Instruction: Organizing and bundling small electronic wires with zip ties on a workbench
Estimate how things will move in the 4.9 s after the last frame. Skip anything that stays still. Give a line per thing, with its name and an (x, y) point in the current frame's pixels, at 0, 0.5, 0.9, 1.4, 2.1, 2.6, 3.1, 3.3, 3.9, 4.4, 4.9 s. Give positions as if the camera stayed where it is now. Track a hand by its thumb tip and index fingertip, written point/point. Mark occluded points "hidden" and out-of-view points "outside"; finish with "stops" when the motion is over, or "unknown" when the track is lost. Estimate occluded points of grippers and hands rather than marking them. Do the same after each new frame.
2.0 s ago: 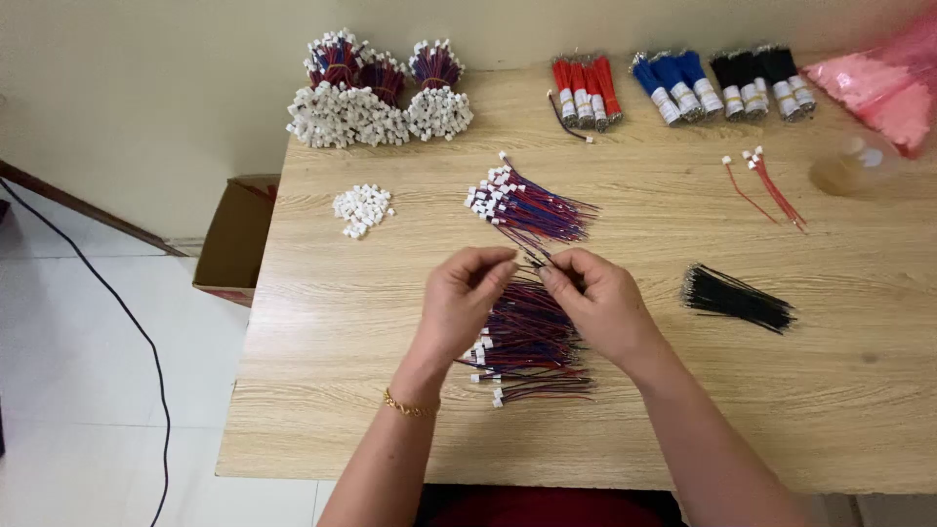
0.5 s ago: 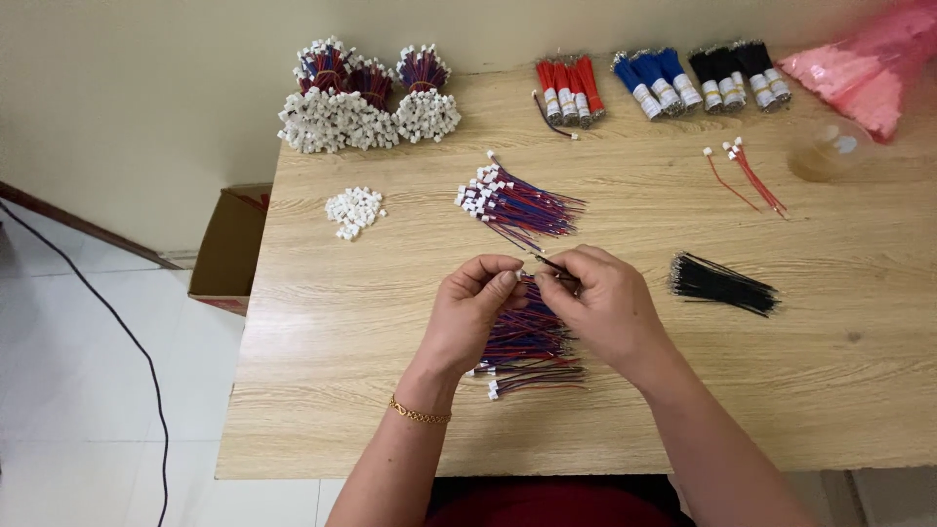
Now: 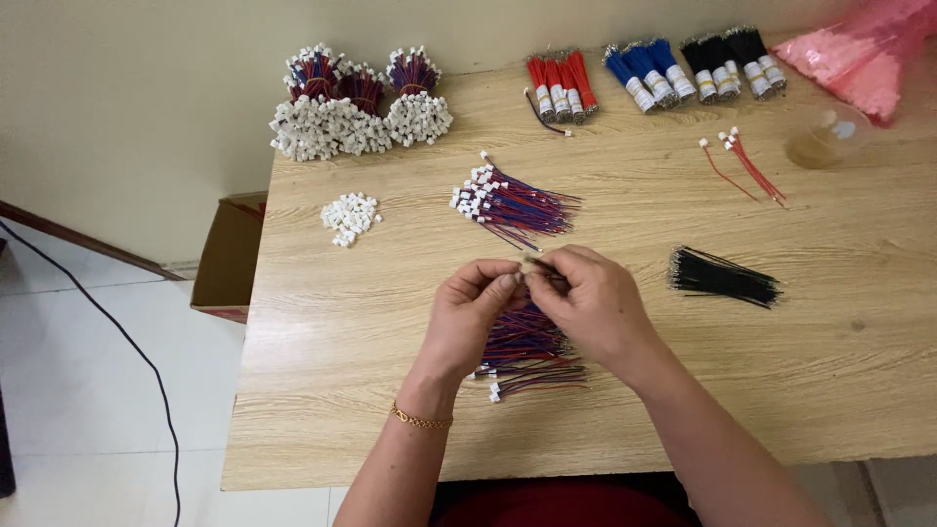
thin bunch of black wires: (548, 269) (581, 234) (558, 235) (549, 221) (541, 249) (555, 258) (555, 268) (553, 270) (545, 275) (555, 271) (556, 258)
red-blue wire with white connector: (523, 281) (496, 273) hidden hidden hidden hidden hidden hidden hidden hidden hidden
red-blue wire with white connector: hidden hidden hidden hidden (520, 246) (526, 264) (513, 273) (516, 277) (519, 282) (519, 278) (524, 273)
left hand: (510, 277)/(517, 268) (479, 269)/(481, 263) (486, 200)/(480, 183) (491, 192)/(486, 183) (507, 247)/(510, 239) (515, 266)/(517, 255) (499, 274)/(493, 254) (503, 278)/(499, 256) (505, 278)/(500, 261) (508, 280)/(503, 263) (512, 276)/(507, 262)
right hand: (528, 274)/(533, 275) (564, 232)/(554, 246) (551, 234)/(549, 243) (545, 226)/(541, 225) (537, 253)/(531, 250) (534, 267)/(533, 263) (532, 279)/(536, 273) (531, 282)/(535, 275) (527, 290)/(532, 279) (533, 279)/(536, 276) (541, 245)/(541, 267)

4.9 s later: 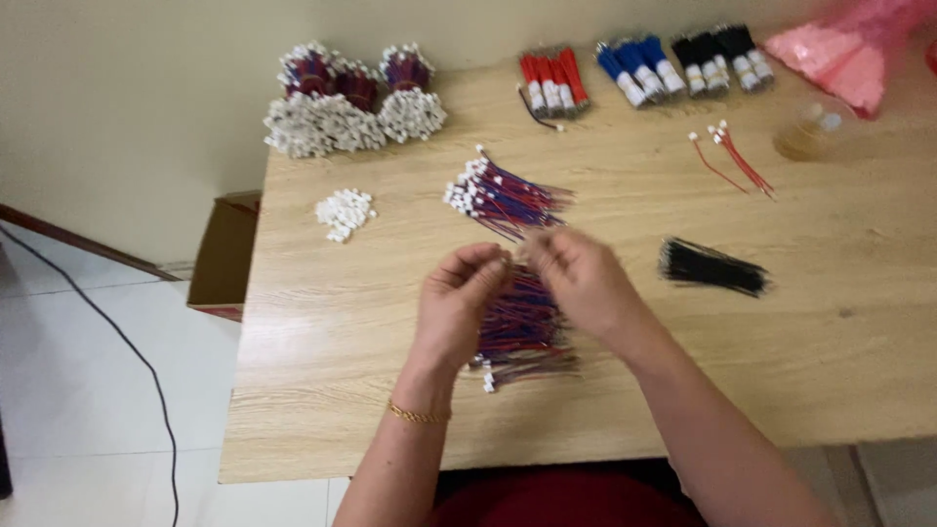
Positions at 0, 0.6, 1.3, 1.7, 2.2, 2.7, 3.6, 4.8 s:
thin bunch of black wires: (543, 246) (682, 220) (629, 209) (583, 270) (557, 319) (559, 284) (523, 265) (512, 236)
red-blue wire with white connector: (514, 262) (627, 336) (622, 351) (498, 318) hidden hidden hidden hidden
red-blue wire with white connector: hidden (601, 243) (615, 221) (551, 264) (533, 312) (540, 287) (498, 270) (488, 252)
left hand: (502, 266)/(497, 252) (487, 273)/(495, 264) (596, 362)/(590, 365) (488, 325)/(465, 275) (521, 316)/(520, 305) (530, 292)/(534, 281) (485, 271)/(490, 269) (469, 249)/(478, 242)
right hand: (528, 233)/(529, 255) (662, 218)/(645, 221) (622, 222)/(626, 233) (554, 282)/(559, 266) (539, 342)/(543, 334) (563, 293)/(558, 299) (508, 272)/(505, 270) (493, 244)/(497, 240)

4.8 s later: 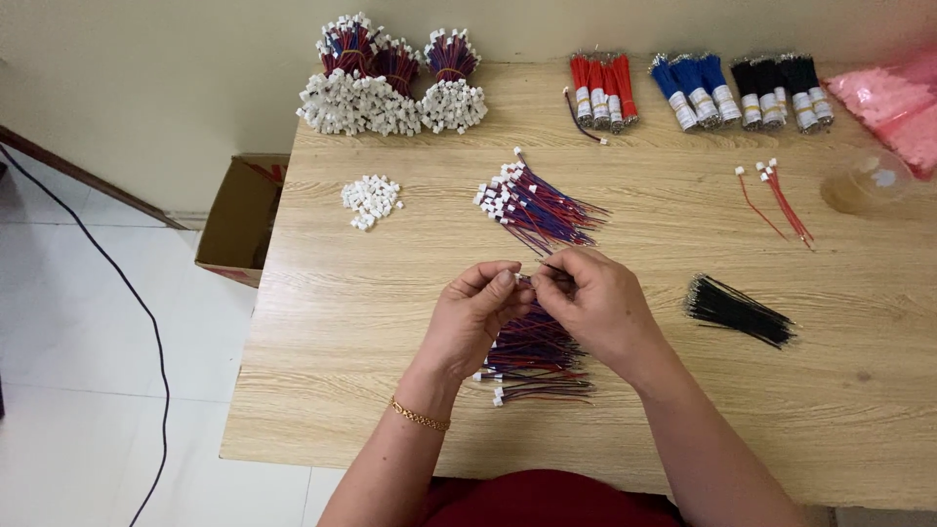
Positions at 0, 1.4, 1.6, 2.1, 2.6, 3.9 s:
thin bunch of black wires: (556, 272) (603, 231) (601, 228) (554, 250) (569, 265) (551, 260)
red-blue wire with white connector: hidden hidden (513, 185) (537, 249) (533, 270) (529, 273)
left hand: (507, 275)/(516, 268) (509, 185)/(502, 178) (507, 180)/(501, 172) (529, 250)/(532, 237) (519, 267)/(528, 258) (518, 275)/(525, 266)
right hand: (537, 278)/(539, 273) (613, 237)/(603, 245) (606, 230)/(600, 237) (555, 260)/(551, 258) (552, 275)/(551, 273) (535, 277)/(536, 277)

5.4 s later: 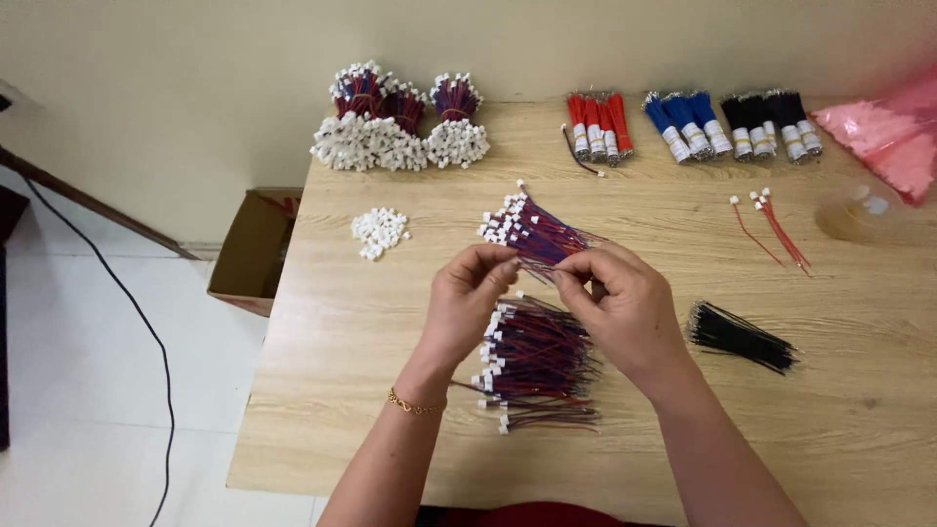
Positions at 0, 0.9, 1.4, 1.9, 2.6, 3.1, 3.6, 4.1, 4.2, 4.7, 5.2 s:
red-blue wire with white connector: (536, 265) (525, 302) (531, 296) (532, 293) (532, 299) (531, 298) (537, 302) (546, 304) (545, 303) (542, 295) (540, 293)
left hand: (516, 265)/(515, 254) (509, 295)/(515, 284) (522, 296)/(524, 286) (523, 297)/(526, 289) (515, 294)/(517, 282) (514, 296)/(518, 283) (518, 298)/(522, 285) (527, 295)/(531, 285) (528, 298)/(533, 288) (525, 292)/(530, 283) (524, 290)/(529, 283)
right hand: (557, 274)/(555, 273) (543, 307)/(542, 305) (546, 293)/(545, 286) (544, 298)/(543, 290) (547, 298)/(551, 298) (544, 300)/(549, 302) (548, 305)/(552, 306) (558, 301)/(568, 305) (559, 300)/(568, 303) (557, 295)/(558, 297) (552, 294)/(557, 298)

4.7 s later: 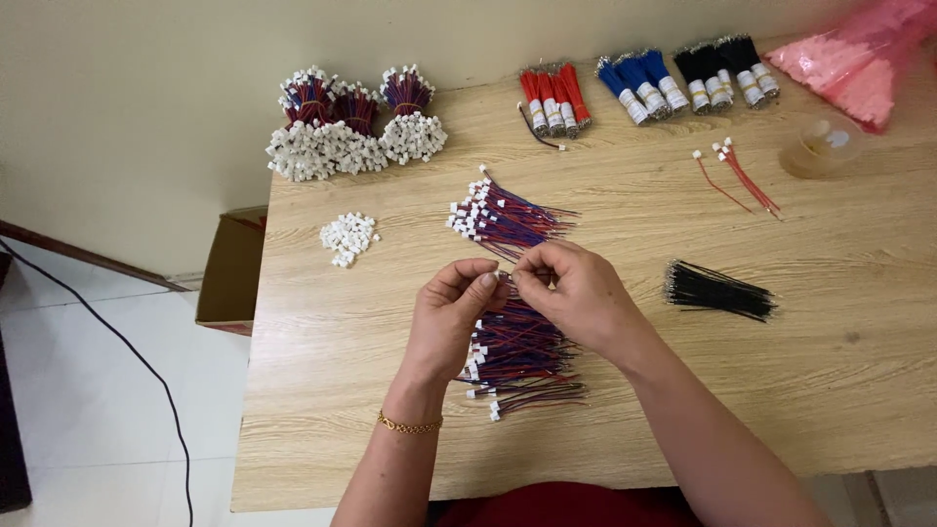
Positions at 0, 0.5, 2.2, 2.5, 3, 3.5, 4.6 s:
thick bunch of black wires: hidden hidden (712, 257) (733, 239) (740, 235) (813, 211) (632, 286)
left hand: (490, 278)/(494, 268) (488, 277)/(493, 268) (513, 452)/(537, 426) (670, 407)/(683, 398) (701, 302)/(714, 274) (694, 295)/(713, 272) (459, 248)/(459, 237)
right hand: (517, 277)/(519, 279) (512, 277)/(517, 280) (706, 268)/(716, 253) (731, 248)/(726, 243) (739, 245)/(735, 238) (813, 199)/(803, 195) (612, 293)/(615, 294)

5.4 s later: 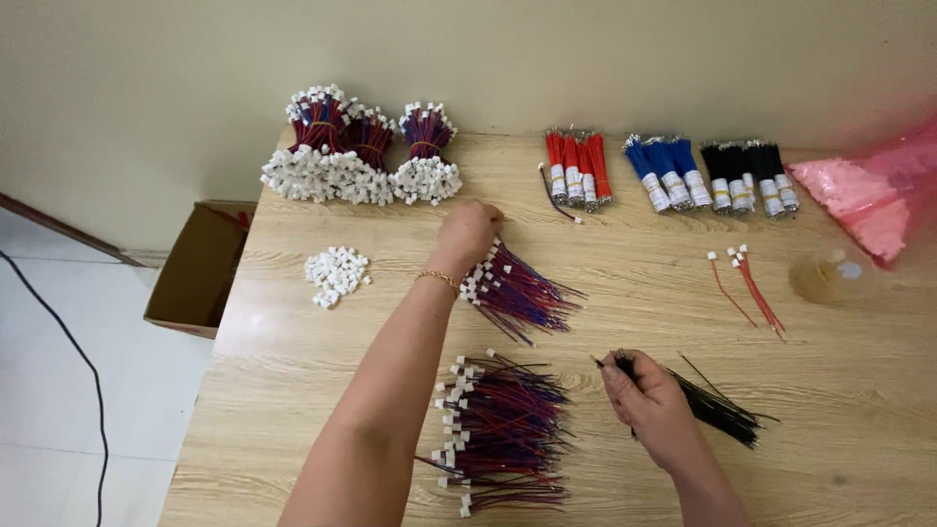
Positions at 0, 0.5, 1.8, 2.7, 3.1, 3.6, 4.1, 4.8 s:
thick bunch of black wires: (627, 370) (626, 333) (600, 499) (570, 460) (575, 461) (570, 459) (553, 438) hidden
red-blue wire with white connector: (501, 240) (515, 253) (508, 414) (511, 409) (518, 426) (515, 428) (517, 421) hidden
left hand: (493, 224)/(498, 230) (490, 232)/(490, 224) (503, 415)/(503, 390) (493, 409)/(498, 392) (498, 410)/(503, 393) (500, 415)/(505, 398) (508, 420)/(513, 403) (470, 289)/(475, 271)
right hand: (609, 369)/(603, 376) (599, 335)/(593, 339) (555, 480)/(553, 472) (533, 456)/(531, 435) (538, 456)/(540, 446) (537, 456)/(535, 441) (525, 445)/(528, 428) (606, 317)/(594, 331)

